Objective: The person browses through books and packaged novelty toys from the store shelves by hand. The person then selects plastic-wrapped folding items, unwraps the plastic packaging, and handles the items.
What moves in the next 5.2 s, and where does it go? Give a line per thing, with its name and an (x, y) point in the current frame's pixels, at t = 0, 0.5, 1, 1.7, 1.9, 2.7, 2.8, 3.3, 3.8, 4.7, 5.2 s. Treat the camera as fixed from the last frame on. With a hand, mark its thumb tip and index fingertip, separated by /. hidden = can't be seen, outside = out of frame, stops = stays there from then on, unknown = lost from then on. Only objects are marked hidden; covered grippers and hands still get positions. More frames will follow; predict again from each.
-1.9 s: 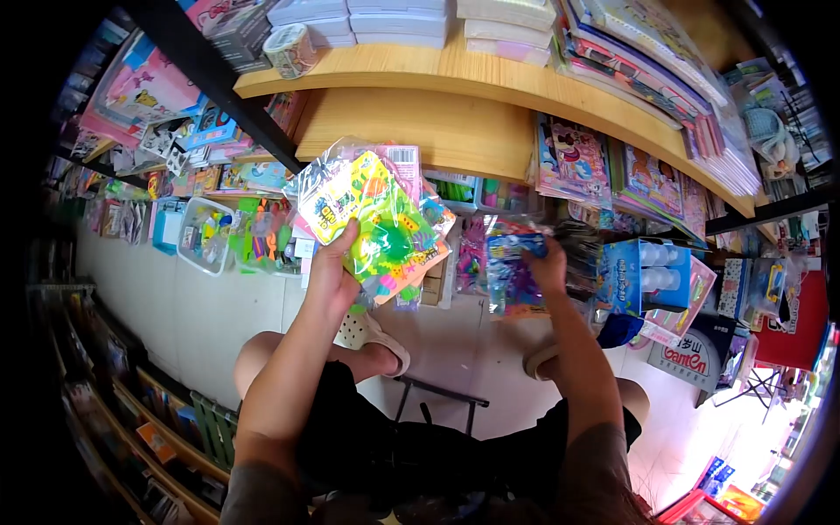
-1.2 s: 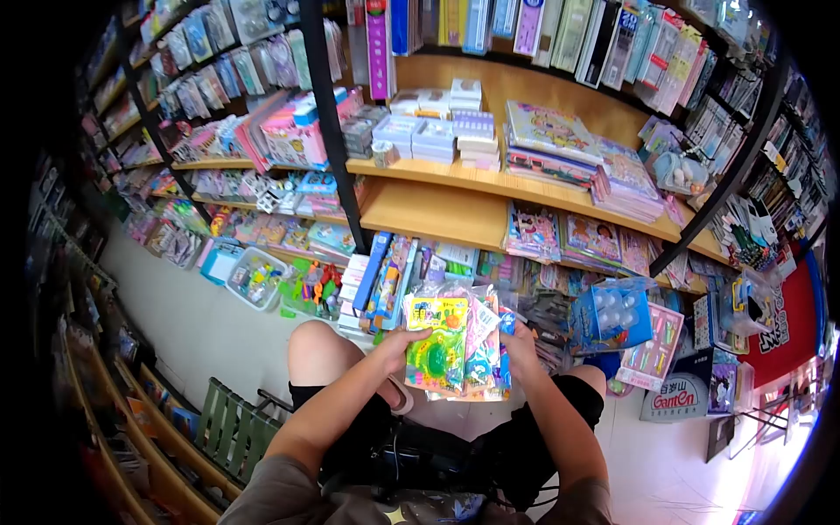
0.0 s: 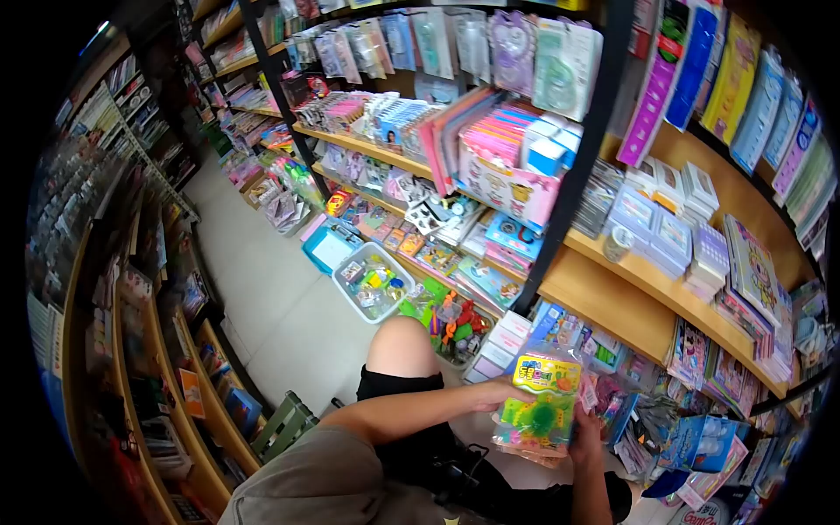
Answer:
stack of yellow-green toy packets: (541, 406) (353, 273) (319, 247) (330, 244) stops
left hand: (533, 399)/(542, 388) (312, 276)/(320, 267) (293, 248)/(294, 253) (350, 305)/(356, 308) (374, 293)/(379, 295) (421, 361)/(417, 349) (424, 360)/(420, 348) (482, 365)/(480, 350) (461, 363)/(459, 345) (465, 356)/(463, 340) (473, 362)/(471, 345)
right hand: (580, 404)/(576, 394) (505, 341)/(498, 336) (511, 356)/(508, 358) (578, 422)/(575, 421) (593, 453)/(589, 450) (557, 453)/(556, 450) (547, 457)/(548, 454) (562, 485)/(564, 485) (548, 456)/(553, 453) (550, 462)/(554, 460) (556, 422)/(563, 418)

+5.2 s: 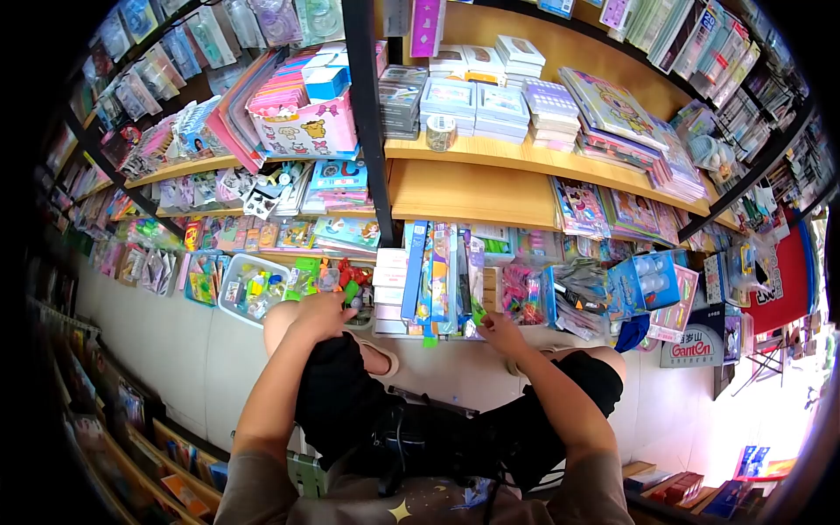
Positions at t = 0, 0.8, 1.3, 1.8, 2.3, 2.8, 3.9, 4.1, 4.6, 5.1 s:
long dark blue box: (413, 270) (402, 273) (403, 269) (418, 285) (414, 192) (420, 193) (413, 182) (415, 182) (421, 196) (412, 200)
long orange and purple box: (438, 273) (421, 273) (420, 272) (430, 301) (414, 244) (402, 199) (398, 207) (397, 220) (397, 224) (397, 197)
long light blue box: (425, 278) (436, 277) (435, 276) (445, 303) (435, 214) (436, 203) (428, 182) (431, 181) (434, 192) (434, 192)
long cartoon box with orange end: hidden (450, 265) (450, 263) (462, 290) (447, 198) (465, 193) (453, 196) stops
left hand: (356, 312)/(348, 298) (405, 293)/(412, 300) (412, 293)/(406, 294) (431, 340)/(421, 325) (430, 209)/(412, 200) (412, 220)/(393, 218) (402, 240)/(394, 239) (397, 262)/(390, 260) (394, 278)/(388, 272) (404, 220)/(392, 213)
right hand: (477, 329)/(484, 322) (434, 305)/(452, 296) (423, 311)/(434, 300) (447, 357)/(456, 331) (435, 234)/(443, 218) (451, 210)/(469, 203) (416, 217)/(414, 198) (422, 210)/(420, 201) (420, 227)/(429, 220) (411, 232)/(415, 216)

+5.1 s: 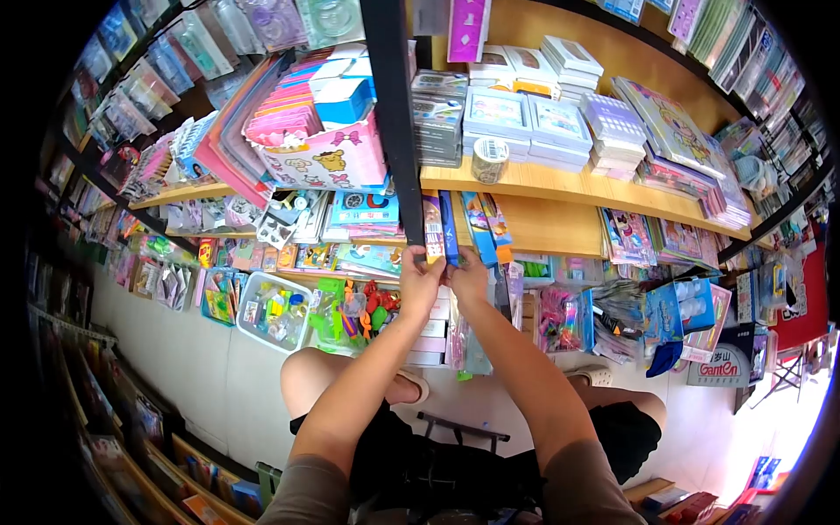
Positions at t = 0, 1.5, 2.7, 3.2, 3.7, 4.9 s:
long light blue box: (478, 228) (456, 233) hidden hidden hidden hidden
long cartoon box with orange end: (497, 227) (470, 220) (453, 230) stops
flat pale blue ruler packs: (478, 352) (478, 352) (478, 352) (478, 352) (503, 307) (500, 299)
clear-wrapped tan and pink rulers: hidden hidden hidden (458, 320) (468, 300) (457, 307)
left hand: (443, 260)/(428, 250) (443, 247)/(424, 247) (430, 253)/(421, 248) (449, 323)/(443, 324) (464, 329)/(454, 328) (470, 329)/(454, 326)
right hand: (448, 267)/(453, 248) (472, 236)/(484, 233) (453, 252)/(469, 223) (493, 329)/(510, 322) (490, 329)/(501, 325) (485, 335)/(496, 326)

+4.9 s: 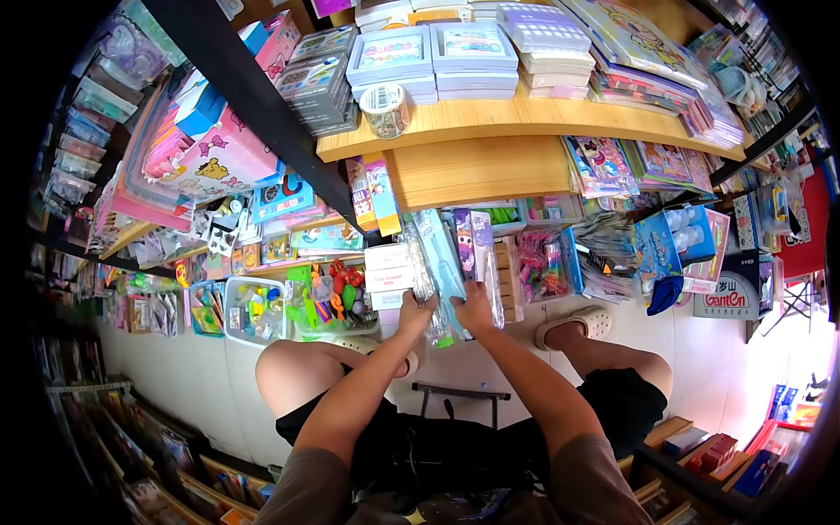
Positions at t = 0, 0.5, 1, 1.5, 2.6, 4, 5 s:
flat pale blue ruler packs: (441, 266) (484, 276) (457, 276) (444, 283) (472, 280) (407, 183) (413, 179)
clear-wrapped tan and pink rulers: (419, 273) (420, 277) (410, 284) stops
left hand: (436, 296)/(420, 294) (435, 307)/(414, 295) (452, 298)/(442, 297) (441, 295)/(435, 293) (401, 263)/(389, 259) (350, 225)/(356, 233) (423, 303)/(415, 306)
right hand: (453, 299)/(464, 287) (484, 302)/(485, 301) (469, 306)/(473, 303) (449, 310)/(455, 301) (506, 323)/(511, 296) (417, 180)/(444, 155) (452, 298)/(456, 276)

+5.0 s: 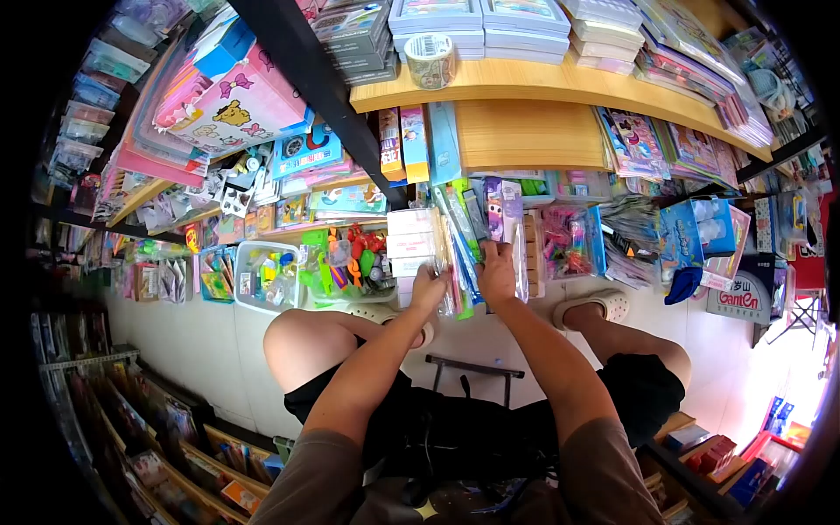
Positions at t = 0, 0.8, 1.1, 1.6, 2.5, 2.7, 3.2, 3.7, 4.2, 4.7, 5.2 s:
bunch of blue and green wrapped rulers: (462, 240) (464, 237) (483, 245) (511, 195) (441, 145) stops
clear-wrapped tan and pink rulers: (441, 256) (445, 258) (438, 257) (438, 257) (438, 251) (437, 250) (475, 248) (547, 195) (529, 129) stops
black wrapped ruler: (478, 220) (478, 220) (478, 220) (478, 220) (488, 229) (501, 229) (487, 249) (565, 181) (540, 123) (552, 132) (552, 132)
left hand: (445, 272)/(437, 274) (447, 273)/(451, 272) (442, 267)/(450, 268) (445, 267)/(453, 269) (452, 272)/(453, 269) (451, 269)/(452, 266) (470, 265)/(469, 265) (487, 238)/(503, 246) (449, 263)/(446, 265) (472, 277)/(450, 268) (456, 271)/(455, 268)
right hand: (478, 268)/(484, 245) (475, 265)/(491, 256) (496, 265)/(503, 257) (526, 218)/(520, 210) (491, 266)/(508, 254) (505, 263)/(515, 255) (463, 287)/(467, 279) (539, 238)/(544, 218) (529, 145)/(549, 137) (503, 224)/(506, 216) (465, 275)/(469, 278)

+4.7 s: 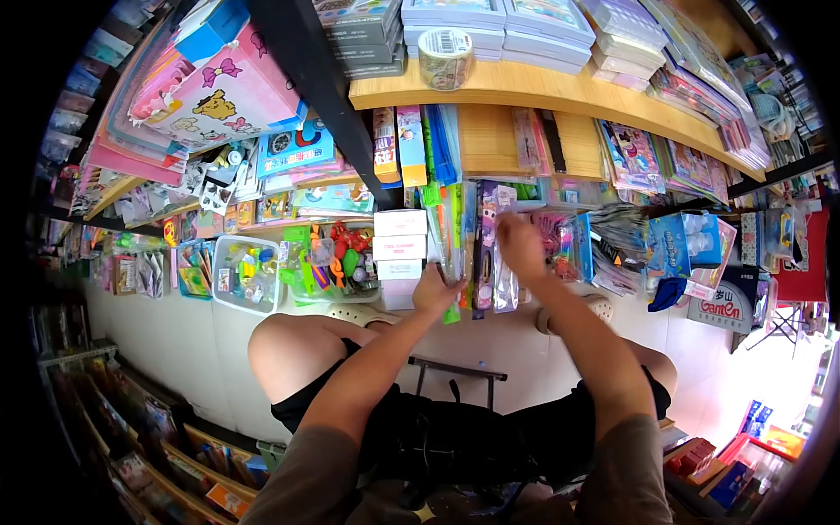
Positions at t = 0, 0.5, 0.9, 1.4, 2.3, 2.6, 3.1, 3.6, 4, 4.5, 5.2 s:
wrapped wooden ruler: (469, 236) (466, 238) (469, 241) (466, 243) (501, 134) (501, 134) (501, 134) (501, 134) (501, 134) (501, 134) hidden
bunch of neon yellow and clear rulers: (445, 243) (445, 238) (449, 240) (445, 250) (495, 291) (507, 242) (443, 132) (451, 141) stops
blue and tan wrapped ruler: hidden hidden hidden hidden hidden (463, 234) (463, 234) (463, 234) (466, 221) (513, 229) (529, 139)
green wrapped ruler: hidden hidden hidden hidden (446, 264) (446, 264) (446, 264) (446, 264) (446, 264) (450, 266) (458, 242)
left hand: (462, 283)/(439, 273) (445, 276)/(444, 273) (447, 268)/(449, 266) (452, 290)/(454, 283) (481, 367)/(482, 347) (495, 351)/(488, 315) (476, 331)/(479, 325) (483, 373)/(479, 359) (460, 332)/(452, 321) (466, 309)/(461, 308) (465, 285)/(450, 280)
right hand: (498, 232)/(501, 223) (453, 280)/(457, 282) (460, 282)/(459, 281) (469, 301)/(470, 293) (466, 338)/(461, 336) (484, 290)/(484, 283) (423, 139)/(445, 107) (466, 252)/(480, 256) (457, 253)/(474, 243) (495, 270)/(505, 273) (538, 154)/(549, 149)

